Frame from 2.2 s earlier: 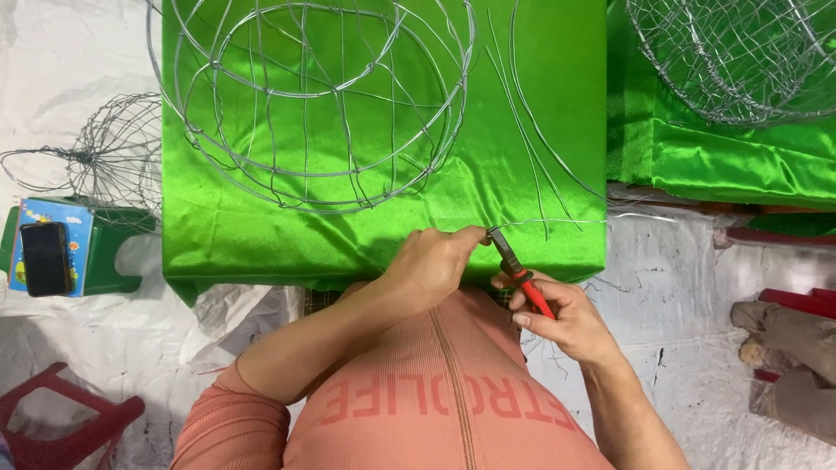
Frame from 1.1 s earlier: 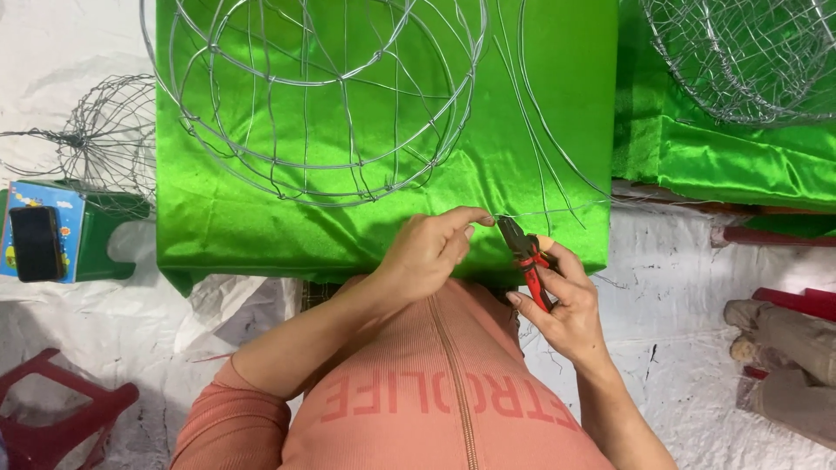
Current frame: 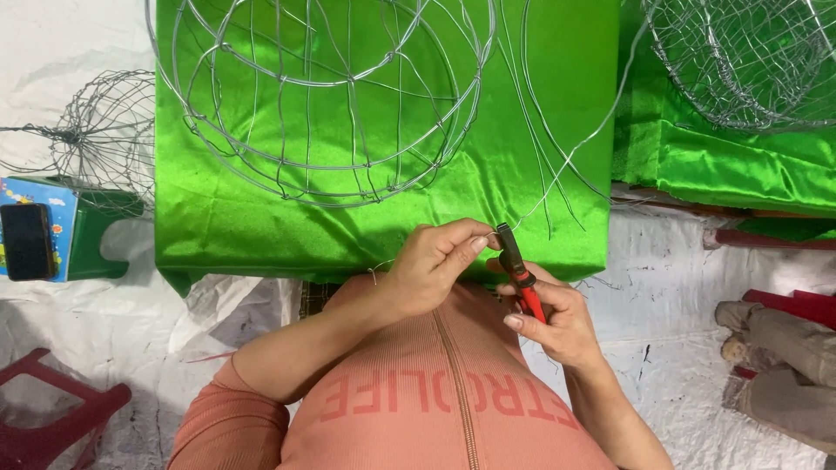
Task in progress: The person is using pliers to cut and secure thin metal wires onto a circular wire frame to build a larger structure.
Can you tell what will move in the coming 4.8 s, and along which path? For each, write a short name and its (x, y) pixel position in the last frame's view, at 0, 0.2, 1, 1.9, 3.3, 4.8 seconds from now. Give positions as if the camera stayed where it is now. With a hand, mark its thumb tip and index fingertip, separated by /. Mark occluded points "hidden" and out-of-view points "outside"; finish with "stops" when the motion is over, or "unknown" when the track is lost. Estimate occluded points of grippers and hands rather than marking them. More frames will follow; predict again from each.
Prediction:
red-handled pliers: (521, 274) (523, 275) (532, 276) (537, 284) (525, 276) (519, 270)
long thin metal wire: (559, 172) (560, 173) (579, 170) (603, 198) (579, 173) (584, 204)
left hand: (480, 239)/(504, 243) (480, 240)/(500, 236) (474, 240)/(496, 241) (486, 259)/(509, 270) (470, 252)/(496, 253) (464, 252)/(479, 247)
right hand: (506, 327)/(504, 296) (504, 319)/(504, 297) (519, 321)/(519, 283) (522, 317)/(524, 290) (511, 307)/(517, 287) (506, 300)/(513, 280)

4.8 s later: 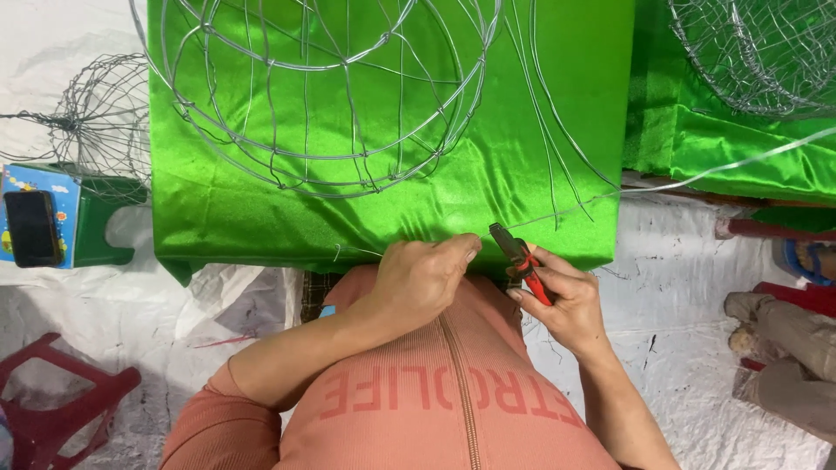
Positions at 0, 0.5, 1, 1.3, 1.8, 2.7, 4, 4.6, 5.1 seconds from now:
red-handled pliers: (524, 264) (532, 269) (529, 267) (526, 262) (519, 265) (513, 262) (504, 268) (503, 277) (509, 299)
long thin metal wire: (594, 200) (590, 219) (586, 219) (584, 215) (572, 201) (575, 172) (576, 188) (572, 220) (553, 193)
left hand: (468, 249)/(484, 243) (459, 246)/(472, 243) (452, 242)/(463, 232) (451, 241)/(461, 230) (444, 233)/(463, 231) (459, 235)/(473, 255) (465, 245)/(463, 260) (458, 263)/(459, 285) (459, 293)/(459, 312)
right hand: (510, 295)/(518, 273) (517, 312)/(520, 275) (513, 304)/(520, 273) (507, 299)/(514, 267) (510, 309)/(513, 282) (501, 309)/(499, 270) (496, 318)/(496, 276) (501, 324)/(495, 286) (523, 345)/(504, 322)

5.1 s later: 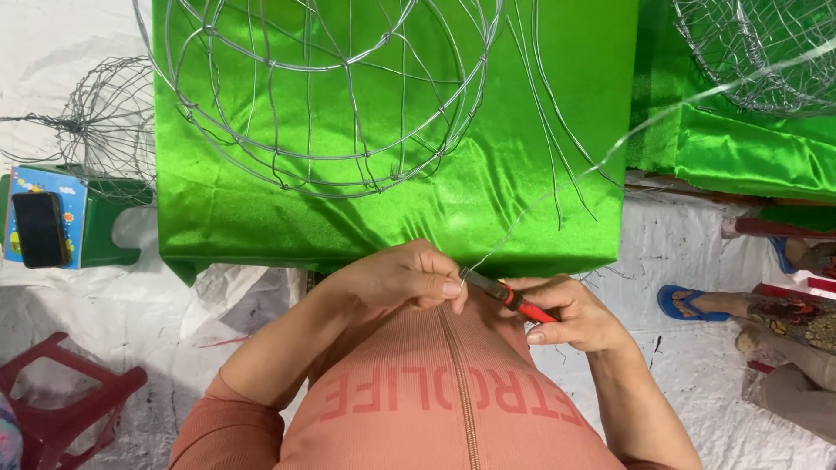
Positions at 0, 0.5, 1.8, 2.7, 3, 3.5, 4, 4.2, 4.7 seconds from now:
red-handled pliers: (511, 298) (505, 280) (500, 274) (480, 281) (484, 287) (494, 295) (492, 303) (492, 301) (486, 290)
long thin metal wire: (555, 192) (566, 174) (555, 191) (537, 213) (538, 216) (537, 210) (540, 199) (540, 199) (540, 219)
left hand: (461, 291)/(461, 310) (463, 253)/(463, 277) (452, 239)/(459, 262) (442, 256)/(447, 271) (447, 264)/(450, 285) (446, 289)/(455, 319) (452, 279)/(446, 315) (453, 273)/(448, 307) (450, 271)/(448, 297)
right hand: (525, 343)/(506, 320) (521, 336)/(500, 303) (495, 317)/(494, 288) (482, 331)/(474, 299) (486, 332)/(482, 304) (500, 336)/(490, 313) (507, 353)/(486, 324) (494, 341)/(489, 317) (481, 314)/(486, 297)

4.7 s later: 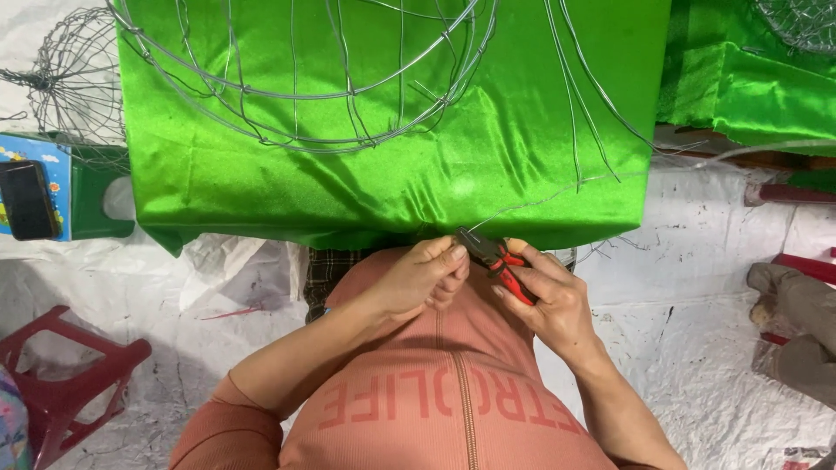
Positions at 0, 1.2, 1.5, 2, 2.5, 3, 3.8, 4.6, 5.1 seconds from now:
red-handled pliers: (502, 264) (511, 263) (512, 267) (528, 265) (527, 270) (546, 260) (531, 265) (495, 285) (471, 249)
long thin metal wire: (568, 188) (573, 192) (573, 194) (572, 204) (573, 192) (572, 183) (580, 196) (284, 206) (284, 220)
left hand: (463, 244)/(460, 271) (461, 252)/(464, 272) (459, 242)/(467, 260) (465, 250)/(473, 266) (462, 260)/(469, 279) (452, 253)/(460, 271) (465, 253)/(492, 254) (408, 238)/(395, 236) (376, 207)/(371, 223)
right hand: (495, 289)/(502, 271) (502, 298)/(506, 274) (504, 311)/(504, 279) (523, 307)/(517, 275) (537, 315)/(523, 292) (541, 308)/(532, 275) (529, 307)/(526, 278) (510, 349)/(504, 328) (471, 318)/(467, 296)

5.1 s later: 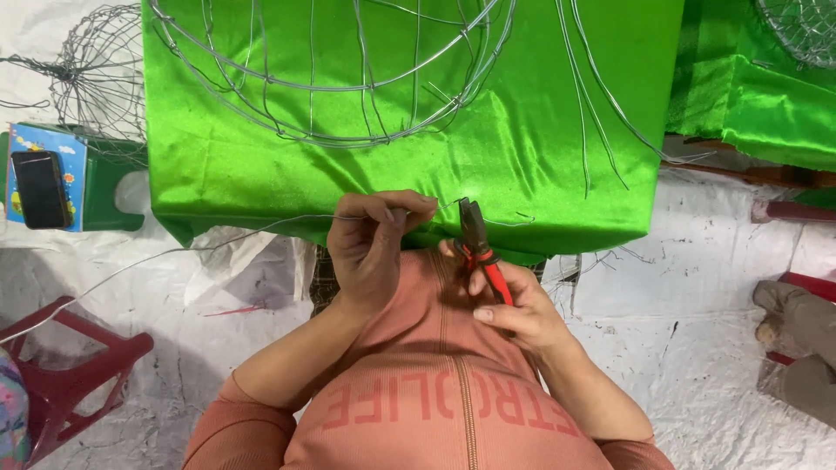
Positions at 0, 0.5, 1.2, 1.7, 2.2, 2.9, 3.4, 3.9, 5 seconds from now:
red-handled pliers: (481, 253) (482, 244) (476, 257) (475, 251) (479, 245) (488, 243) (494, 236) (504, 229) (513, 246)
long thin metal wire: (300, 217) (362, 228) (422, 230) (427, 215) (433, 211) (343, 263) (447, 206) (449, 200) (464, 220)
left hand: (390, 207)/(385, 223) (410, 216)/(402, 225) (408, 239)/(431, 249) (415, 225)/(430, 212) (422, 223)/(431, 212) (435, 224)/(451, 220) (433, 219)/(450, 211) (433, 213)/(445, 203) (457, 224)/(468, 216)
right hand: (479, 321)/(475, 299) (461, 292)/(463, 272) (468, 295)/(465, 277) (475, 309)/(464, 287) (472, 285)/(470, 274) (480, 283)/(480, 264) (494, 287)/(488, 262) (496, 270)/(499, 252) (515, 290)/(507, 266)

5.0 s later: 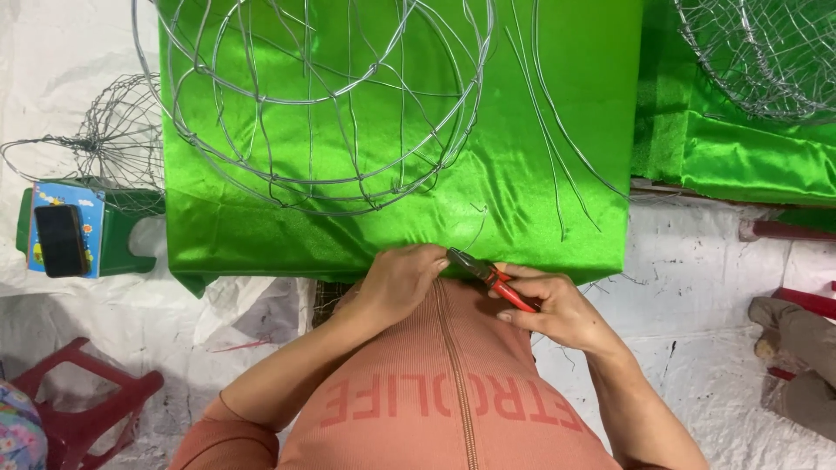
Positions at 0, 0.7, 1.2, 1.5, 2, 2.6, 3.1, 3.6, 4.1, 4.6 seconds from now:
long thin metal wire: (447, 257) (450, 246) (451, 249) (466, 252) (464, 248) (463, 236) (465, 247) (462, 237) (452, 219) (457, 217)
left hand: (441, 261)/(451, 253) (439, 251)/(455, 249) (438, 257)/(450, 258) (454, 253)/(467, 260) (453, 246)/(462, 253) (448, 242)/(464, 241) (452, 251)/(468, 248) (454, 243)/(467, 253) (437, 228)/(449, 216) (445, 227)/(461, 213)
right hand: (499, 322)/(491, 298) (500, 307)/(499, 288) (506, 313)/(501, 287) (504, 315)/(502, 292) (499, 306)/(503, 283) (502, 322)/(495, 291) (507, 318)/(501, 295) (495, 310)/(498, 281) (526, 323)/(497, 308) (525, 312)/(503, 313)

